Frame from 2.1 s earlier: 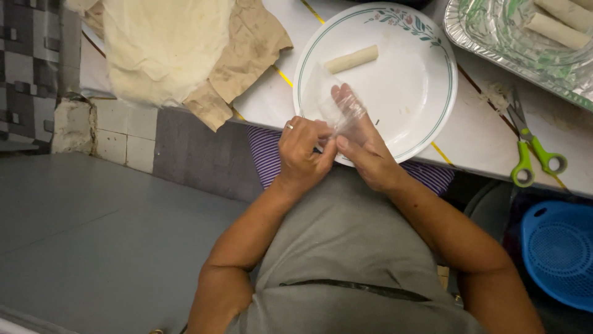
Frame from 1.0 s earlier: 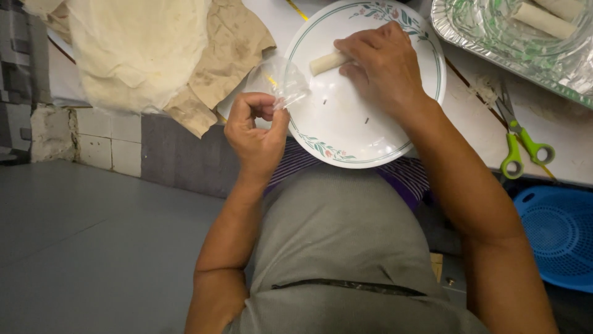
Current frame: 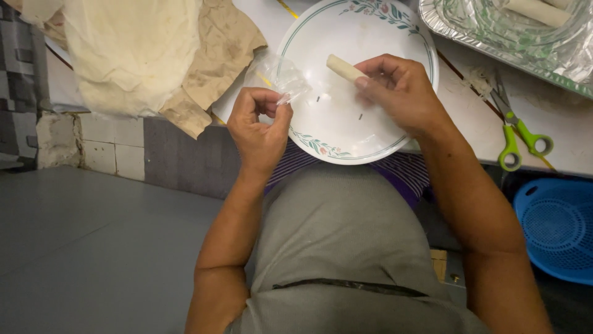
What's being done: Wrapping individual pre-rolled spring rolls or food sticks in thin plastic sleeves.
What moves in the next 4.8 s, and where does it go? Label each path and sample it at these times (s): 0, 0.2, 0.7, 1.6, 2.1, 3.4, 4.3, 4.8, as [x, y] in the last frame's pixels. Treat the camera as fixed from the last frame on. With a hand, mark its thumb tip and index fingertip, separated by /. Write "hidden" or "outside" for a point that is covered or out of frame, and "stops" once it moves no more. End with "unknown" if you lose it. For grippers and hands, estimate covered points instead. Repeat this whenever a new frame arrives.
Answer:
pale spring roll: [349, 72] [346, 92] [350, 93] [347, 96] [348, 111] [338, 123] [344, 120] [358, 111]
thin clear plastic sleeve: [280, 79] [282, 79] [285, 80] [286, 83] [287, 83] [290, 84] [326, 103] [334, 103]
left hand: [282, 101]/[279, 102] [282, 102]/[279, 105] [285, 103]/[280, 104] [284, 106]/[281, 104] [288, 103]/[281, 101] [291, 103]/[284, 103] [325, 126]/[320, 123] [343, 133]/[340, 133]
right hand: [356, 82]/[352, 71] [356, 87]/[352, 80] [354, 98]/[351, 82] [350, 95]/[349, 74] [349, 103]/[342, 84] [350, 146]/[342, 99] [360, 133]/[354, 117] [368, 130]/[368, 113]

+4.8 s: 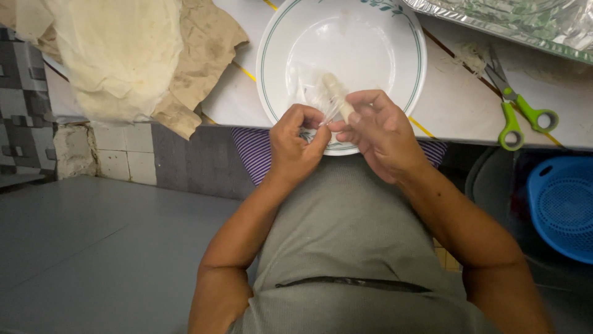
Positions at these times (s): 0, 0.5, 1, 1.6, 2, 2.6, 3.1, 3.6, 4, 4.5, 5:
pale spring roll: [339, 99] [322, 101] [318, 102] [319, 100] [317, 103] [333, 95] [321, 92] [311, 93] [306, 85] [319, 80] [315, 77]
thin clear plastic sleeve: [313, 93] [314, 97] [313, 100] [320, 104] [318, 107] [334, 95] [326, 95] [318, 102] [318, 101] [329, 87] [325, 83]
left hand: [326, 123]/[321, 122] [325, 124]/[321, 123] [324, 127]/[317, 127] [334, 137]/[329, 134] [330, 138]/[329, 134] [291, 92]/[294, 87] [310, 120]/[293, 104] [328, 142]/[325, 138] [345, 152]/[341, 148] [280, 88]/[280, 67] [277, 89]/[278, 91]
right hand: [351, 118]/[351, 100] [339, 123]/[339, 105] [331, 127]/[329, 117] [331, 121]/[342, 84] [330, 115]/[326, 89] [359, 95]/[353, 79] [340, 113]/[338, 78] [322, 117]/[329, 78] [313, 106]/[328, 73] [352, 92]/[383, 86] [359, 92]/[346, 93]

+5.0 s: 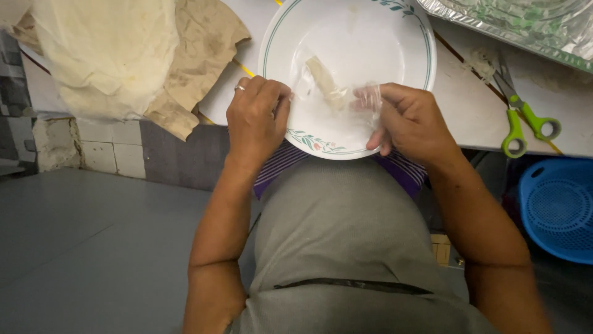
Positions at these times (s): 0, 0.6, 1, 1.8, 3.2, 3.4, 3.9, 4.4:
pale spring roll: [325, 83] [323, 84] [323, 84] [323, 83] [323, 88] [320, 96] [314, 95] [308, 99]
thin clear plastic sleeve: [336, 90] [335, 91] [334, 90] [332, 89] [329, 92] [324, 94] [322, 96] [316, 99]
left hand: [284, 94]/[286, 96] [281, 102]/[286, 104] [284, 99]/[284, 106] [281, 103]/[284, 108] [287, 107]/[281, 115] [273, 102]/[272, 109] [279, 105]/[280, 105] [277, 103]/[276, 103]
right hand: [373, 101]/[358, 101] [372, 106]/[365, 100] [355, 107]/[358, 102] [343, 114]/[355, 85] [331, 103]/[360, 109] [341, 112]/[347, 87] [331, 123]/[332, 103] [315, 133]/[305, 87]

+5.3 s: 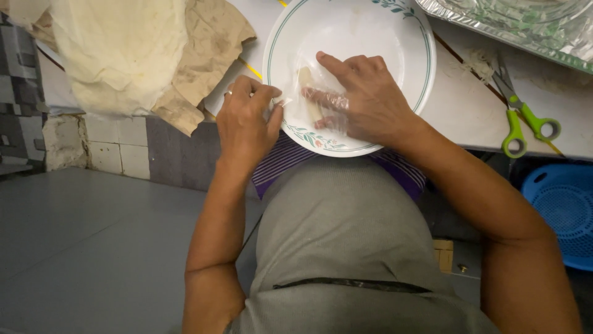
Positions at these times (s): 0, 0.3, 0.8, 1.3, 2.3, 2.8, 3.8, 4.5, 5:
pale spring roll: [310, 96] [310, 94] [308, 94] [307, 91] [305, 87] [307, 84] [307, 84] [307, 84] [300, 84]
thin clear plastic sleeve: [317, 100] [315, 102] [313, 102] [311, 97] [312, 100] [323, 101] [307, 97] [313, 96] [307, 93]
left hand: [278, 105]/[276, 94] [335, 150]/[327, 142] [318, 131]/[313, 130] [272, 104]/[273, 99] [328, 131]/[336, 137] [345, 146]/[347, 148] [262, 94]/[267, 93] [270, 97]/[275, 85] [268, 103]/[272, 93]
right hand: [313, 128]/[308, 89] [310, 127]/[309, 91] [311, 129]/[306, 92] [309, 124]/[307, 88] [316, 112]/[319, 89] [343, 115]/[371, 109] [312, 112]/[318, 86] [333, 97]/[321, 80] [309, 113]/[317, 81]

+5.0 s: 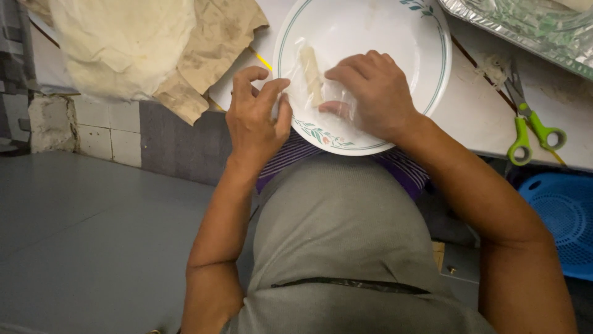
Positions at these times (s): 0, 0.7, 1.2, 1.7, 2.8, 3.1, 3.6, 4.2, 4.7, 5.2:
pale spring roll: [312, 77] [315, 79] [315, 79] [315, 79] [319, 80] [322, 80] [335, 91] [319, 108] stops
thin clear plastic sleeve: [320, 87] [330, 90] [327, 91] [325, 87] [333, 84] [336, 83] [342, 99] [334, 107] [325, 112] [328, 111]
left hand: [279, 95]/[285, 85] [288, 96]/[285, 101] [285, 92]/[280, 59] [292, 47]/[303, 32] [291, 51]/[294, 50] [290, 53]/[290, 56] [308, 116]/[297, 100] [293, 133]/[283, 137] [286, 108]/[276, 101] [289, 117]/[274, 98]
right hand: [320, 108]/[331, 75] [368, 108]/[378, 108] [368, 112]/[341, 94] [342, 105]/[335, 91] [358, 106]/[345, 61] [357, 106]/[346, 68] [363, 118]/[355, 104] [355, 114]/[347, 99] [356, 122]/[336, 106] [358, 115]/[333, 96]

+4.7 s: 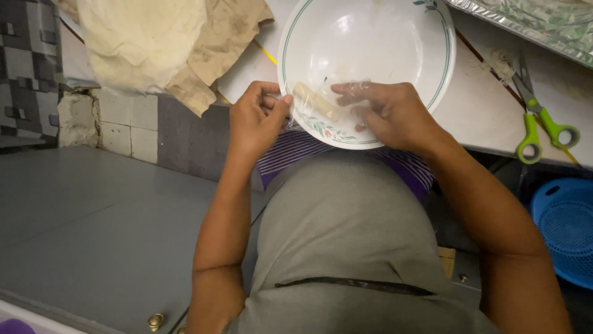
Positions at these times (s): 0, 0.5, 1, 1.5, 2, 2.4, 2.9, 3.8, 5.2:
pale spring roll: [317, 102] [317, 101] [317, 105] [318, 107] [316, 99] [315, 92] [312, 97] [312, 92] [292, 100]
thin clear plastic sleeve: [325, 102] [328, 102] [324, 111] [326, 111] [322, 106] [325, 99] [323, 106] [322, 109] [299, 119]
left hand: [288, 98]/[279, 92] [290, 107]/[277, 89] [282, 120]/[273, 102] [284, 102]/[277, 90] [290, 88]/[281, 68] [288, 77]/[281, 58] [280, 70]/[273, 50] [288, 58]/[286, 42] [264, 90]/[263, 92]
right hand: [354, 112]/[335, 95] [357, 105]/[332, 85] [354, 108]/[337, 96] [355, 108]/[335, 97] [347, 119]/[338, 114] [347, 111]/[331, 102] [352, 118]/[328, 121] [342, 143]/[320, 120] [312, 149]/[305, 137]

